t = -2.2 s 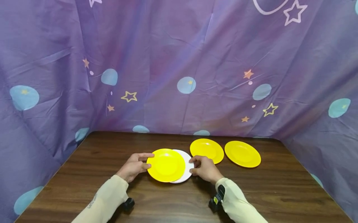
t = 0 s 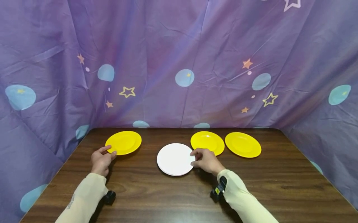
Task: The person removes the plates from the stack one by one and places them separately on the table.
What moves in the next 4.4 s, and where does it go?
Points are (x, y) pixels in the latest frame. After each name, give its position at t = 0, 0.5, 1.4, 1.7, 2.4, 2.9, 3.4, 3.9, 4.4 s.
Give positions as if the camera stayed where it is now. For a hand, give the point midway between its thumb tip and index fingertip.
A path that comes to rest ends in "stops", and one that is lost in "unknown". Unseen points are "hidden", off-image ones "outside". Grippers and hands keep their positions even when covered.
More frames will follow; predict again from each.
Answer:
yellow plate: (123, 143) (118, 144) (114, 144) (112, 145) (109, 146) stops
left hand: (121, 149) (116, 149) (112, 151) (110, 151) (105, 150) (103, 149) (101, 149) (100, 148) (103, 144)

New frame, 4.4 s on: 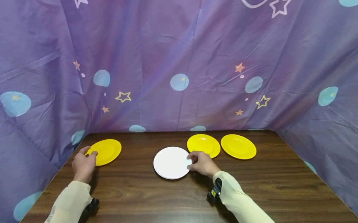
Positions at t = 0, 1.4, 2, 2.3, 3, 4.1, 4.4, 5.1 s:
white plate: (172, 163) (172, 163) (172, 163) (172, 163) (169, 164) (166, 164) (165, 163) (151, 157)
left hand: (99, 148) (149, 152) (156, 156) (157, 157) (160, 159) (159, 164) (157, 163) (145, 160)

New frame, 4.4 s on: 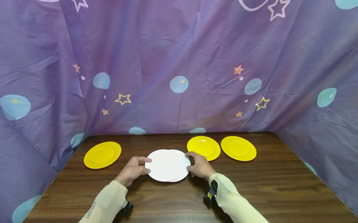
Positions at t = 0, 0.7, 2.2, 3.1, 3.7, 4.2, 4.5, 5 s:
white plate: (164, 165) (151, 160) (142, 151) stops
left hand: (157, 165) (145, 162) (139, 157) (139, 155) (137, 154) (153, 163) (158, 164) (160, 166)

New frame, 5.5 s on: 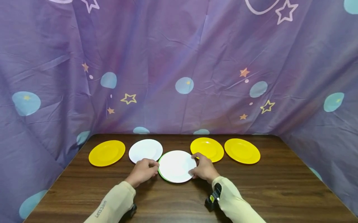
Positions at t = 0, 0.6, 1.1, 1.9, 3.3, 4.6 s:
white plate: (178, 167) (179, 166) (182, 164) (188, 163) (224, 174) (220, 184)
right hand: (195, 164) (197, 163) (197, 163) (203, 160) (240, 171) (235, 179)

